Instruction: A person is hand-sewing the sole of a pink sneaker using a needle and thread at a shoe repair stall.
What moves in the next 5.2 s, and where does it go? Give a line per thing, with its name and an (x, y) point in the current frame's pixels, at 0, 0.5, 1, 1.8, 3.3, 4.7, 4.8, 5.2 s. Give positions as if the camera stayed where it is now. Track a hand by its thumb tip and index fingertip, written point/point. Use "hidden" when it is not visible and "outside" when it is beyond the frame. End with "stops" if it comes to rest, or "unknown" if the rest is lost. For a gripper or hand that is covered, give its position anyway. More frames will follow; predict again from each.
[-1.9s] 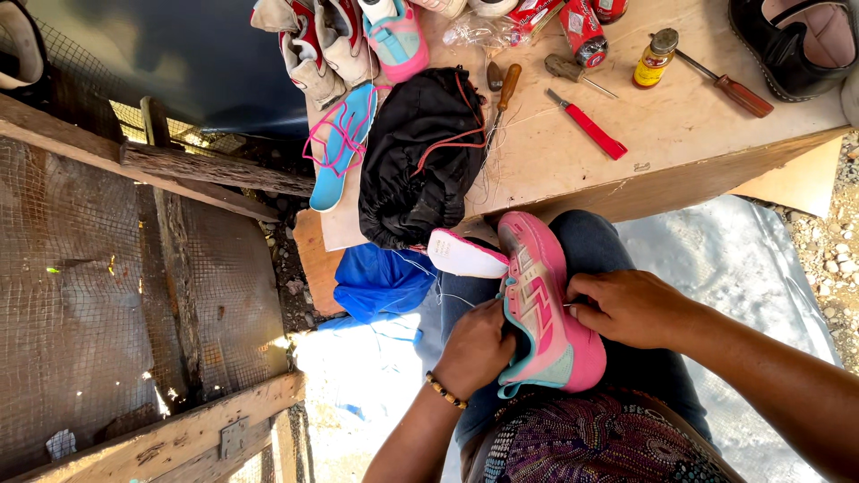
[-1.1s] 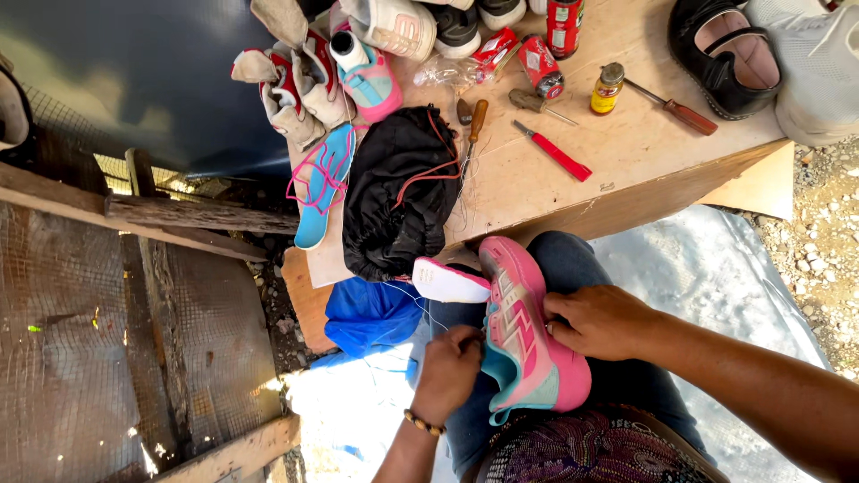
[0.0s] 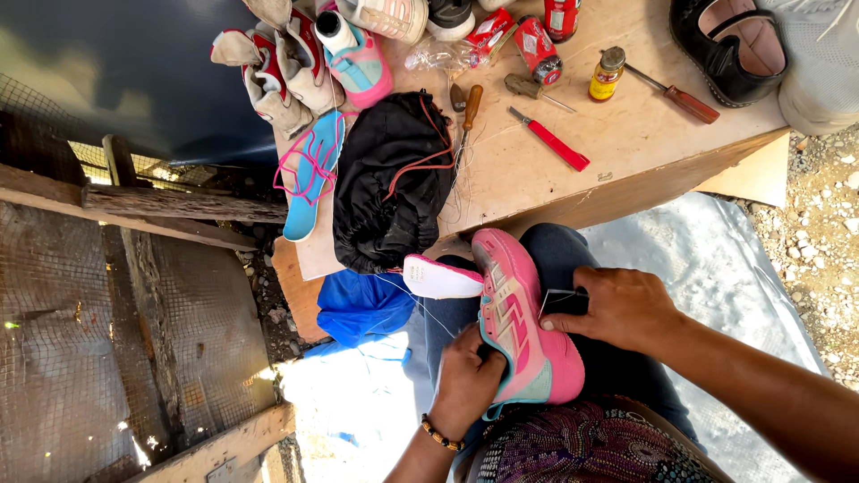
stitching awl with red and black handle: (564, 301) (563, 314) (553, 314) (791, 213) (580, 300) (553, 323) stops
white sewing thread: (429, 313) (455, 327) (465, 329) (571, 293) (445, 321) stops
left hand: (493, 351)/(506, 338) (426, 337)/(425, 347) (457, 343)/(453, 325) (425, 366)/(425, 379) (417, 317)/(398, 310) (529, 360)/(528, 338) (529, 362)/(528, 342) (530, 362)/(526, 347)
right hand: (544, 324)/(582, 296) (575, 321)/(561, 331) (558, 314)/(546, 308) (819, 201)/(808, 197) (575, 314)/(568, 302) (557, 323)/(542, 326) (556, 324)/(545, 331) (546, 324)/(547, 332)

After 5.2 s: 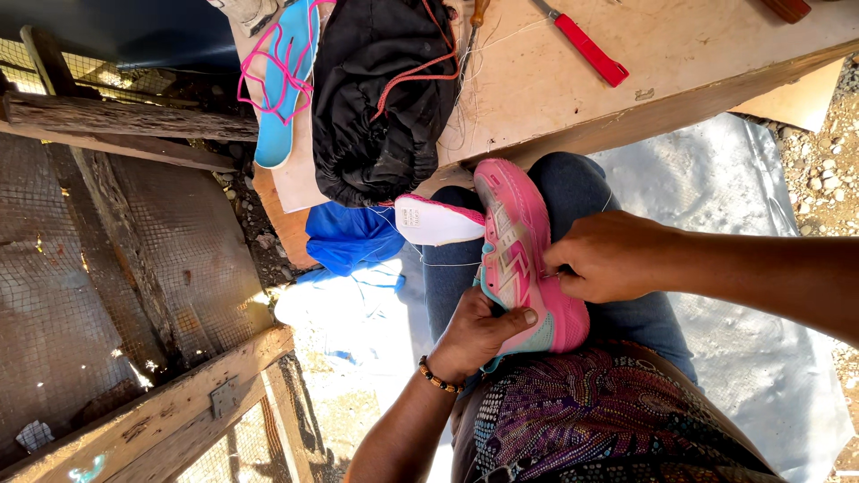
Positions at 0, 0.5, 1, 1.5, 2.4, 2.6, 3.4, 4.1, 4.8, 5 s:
stitching awl with red and black handle: (560, 272) (546, 275) (566, 270) (567, 266) (588, 245) (608, 268) (573, 269) outside (579, 272) (576, 276)
white sewing thread: (443, 266) (443, 266) (443, 266) (411, 274) (438, 261) (576, 272) (558, 271) (610, 240) (462, 276) (461, 265)
left hand: (538, 314)/(535, 298) (532, 314)/(530, 301) (522, 302)/(515, 285) (480, 309)/(493, 305) (505, 298)/(510, 290) (499, 301)/(505, 299) (485, 294)/(483, 274) (450, 334)/(442, 343) (471, 275)/(449, 282) (446, 263)/(412, 287)
right hand: (560, 275)/(560, 283) (550, 283)/(551, 283) (560, 279)/(553, 270) (566, 276)/(571, 263) (563, 275)/(576, 252) (609, 280)/(592, 282) (581, 268)/(568, 259) outside/(843, 84) (567, 277)/(587, 280) (564, 278)/(590, 283)

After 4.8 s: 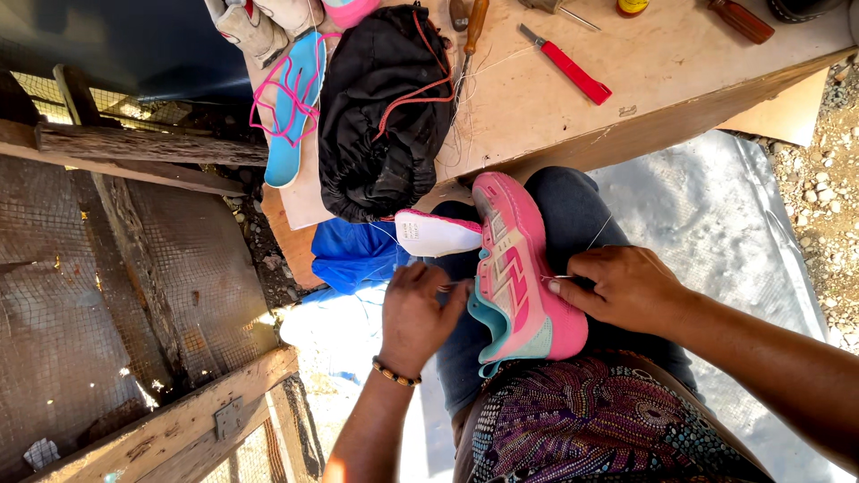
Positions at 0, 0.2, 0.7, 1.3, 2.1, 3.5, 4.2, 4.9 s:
stitching awl with red and black handle: (570, 279) (568, 283) (594, 302) (578, 284) (564, 283) (552, 270) (551, 272) (558, 271)
white sewing thread: (456, 283) (455, 272) (430, 276) (430, 276) (430, 276) (430, 276) (420, 277) (428, 277)
left hand: (466, 284)/(446, 291) (443, 272)/(410, 296) (527, 326)/(526, 301) (527, 317)/(528, 292) (531, 317)/(531, 299) (533, 317)/(535, 296) (442, 329)/(454, 327) (503, 300)/(520, 285)
right hand: (559, 284)/(579, 287) (557, 285)/(582, 290) (567, 320)/(567, 285) (569, 298)/(548, 272) (568, 287)/(560, 287) (547, 280)/(542, 271) (551, 281)/(562, 272) (550, 281)/(558, 270)

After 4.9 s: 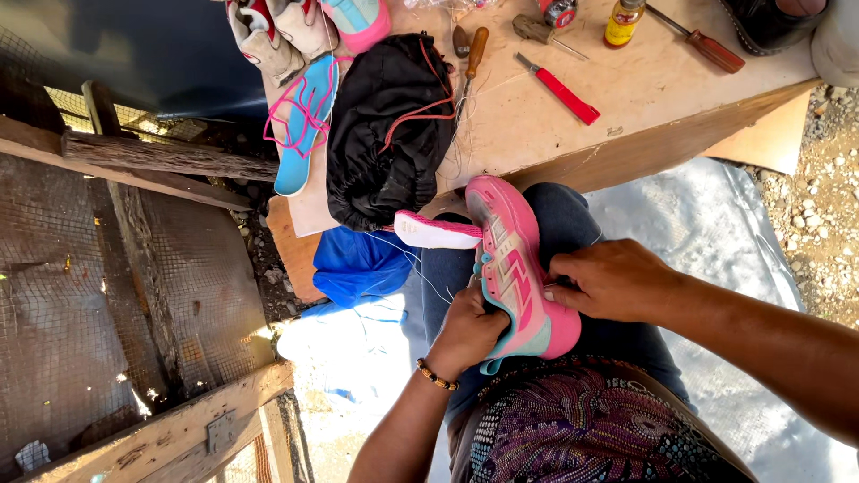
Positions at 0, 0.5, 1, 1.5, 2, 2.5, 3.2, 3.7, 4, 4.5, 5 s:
stitching awl with red and black handle: (558, 282) (571, 279) (572, 283) (560, 278) (655, 247) (645, 239) (560, 288) (589, 286) (575, 296) (574, 296) (563, 293)
white sewing thread: (432, 284) (429, 282) (454, 279) (448, 288) (571, 259) (570, 244) (454, 267) (427, 278) stops
left hand: (504, 309)/(521, 294) (500, 303)/(499, 299) (442, 285)/(442, 294) (420, 279)/(412, 303) (418, 292)/(415, 312) (463, 313)/(471, 302) (440, 266)/(410, 284) (497, 315)/(495, 295) (526, 317)/(531, 294) stops
right hand: (550, 291)/(559, 280) (555, 294)/(562, 286) (548, 317)/(558, 284) (567, 277)/(553, 271) (657, 243)/(643, 233) (635, 250)/(620, 225) (552, 291)/(571, 296) (580, 295)/(557, 272) (568, 303)/(546, 283) (567, 302)/(543, 285) (565, 297)/(548, 293)

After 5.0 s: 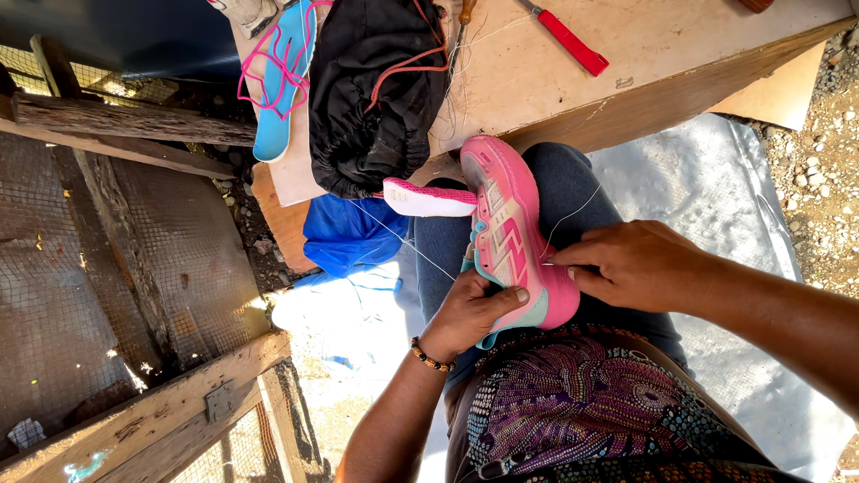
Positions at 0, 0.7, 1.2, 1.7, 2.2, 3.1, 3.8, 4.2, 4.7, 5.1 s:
stitching awl with red and black handle: (566, 266) (543, 266) (559, 262) (555, 261) (560, 257) (611, 257) (569, 249) (571, 252) (656, 228) (813, 139)
white sewing thread: (423, 255) (423, 255) (423, 255) (409, 248) (420, 243) (569, 248) (447, 257) (550, 253) (582, 229) (576, 221)
left hand: (530, 290)/(534, 272) (518, 291)/(520, 276) (474, 294)/(468, 273) (478, 287)/(488, 279) (494, 290)/(506, 280) (493, 285)/(498, 284) (437, 269)/(432, 253) (480, 280)/(479, 264) (474, 279)/(467, 280) (428, 302)/(430, 319)
right hand: (570, 270)/(551, 266) (545, 275)/(545, 269) (560, 270)/(553, 257) (558, 270)/(554, 254) (556, 271)/(559, 255) (585, 283)/(584, 265) (576, 256)/(564, 245) (577, 257)/(562, 246) (655, 222)/(644, 207) (800, 116)/(789, 83)

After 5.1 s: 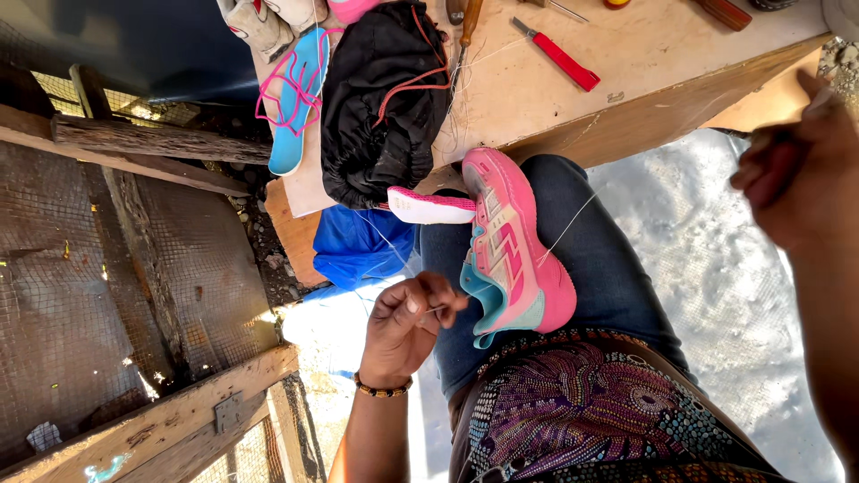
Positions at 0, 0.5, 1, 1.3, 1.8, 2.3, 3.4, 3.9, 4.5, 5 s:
pink and teal sneaker: (513, 247) (513, 247) (513, 247) (513, 247) (512, 240) (511, 239) (505, 241) (524, 267) (525, 258) (526, 259)
stitching awl with red and black handle: (792, 145) (566, 263) (555, 271) (586, 255) (581, 274) (580, 274) (533, 276) (565, 269) (561, 261) (564, 268)
white sewing thread: (569, 225) (547, 264) (454, 252) (453, 262) (424, 260) (424, 260) (424, 260) (424, 260) (427, 268) (437, 267)
left hand: (426, 300)/(428, 316) (480, 284)/(469, 279) (445, 248)/(415, 272) (462, 271)/(447, 271) (523, 300)/(522, 302) (521, 298)/(527, 296) (521, 306)/(524, 296) (505, 284)/(498, 277) (482, 293)/(499, 284) (513, 283)/(524, 283)
right hand: (778, 123)/(767, 94) (555, 271)/(573, 268) (554, 273)/(575, 276) (576, 262)/(574, 246) (572, 285)/(549, 262) (572, 282)/(547, 265) (544, 290)/(540, 283) (561, 276)/(555, 271) (566, 267)/(563, 260) (567, 277)/(560, 265)

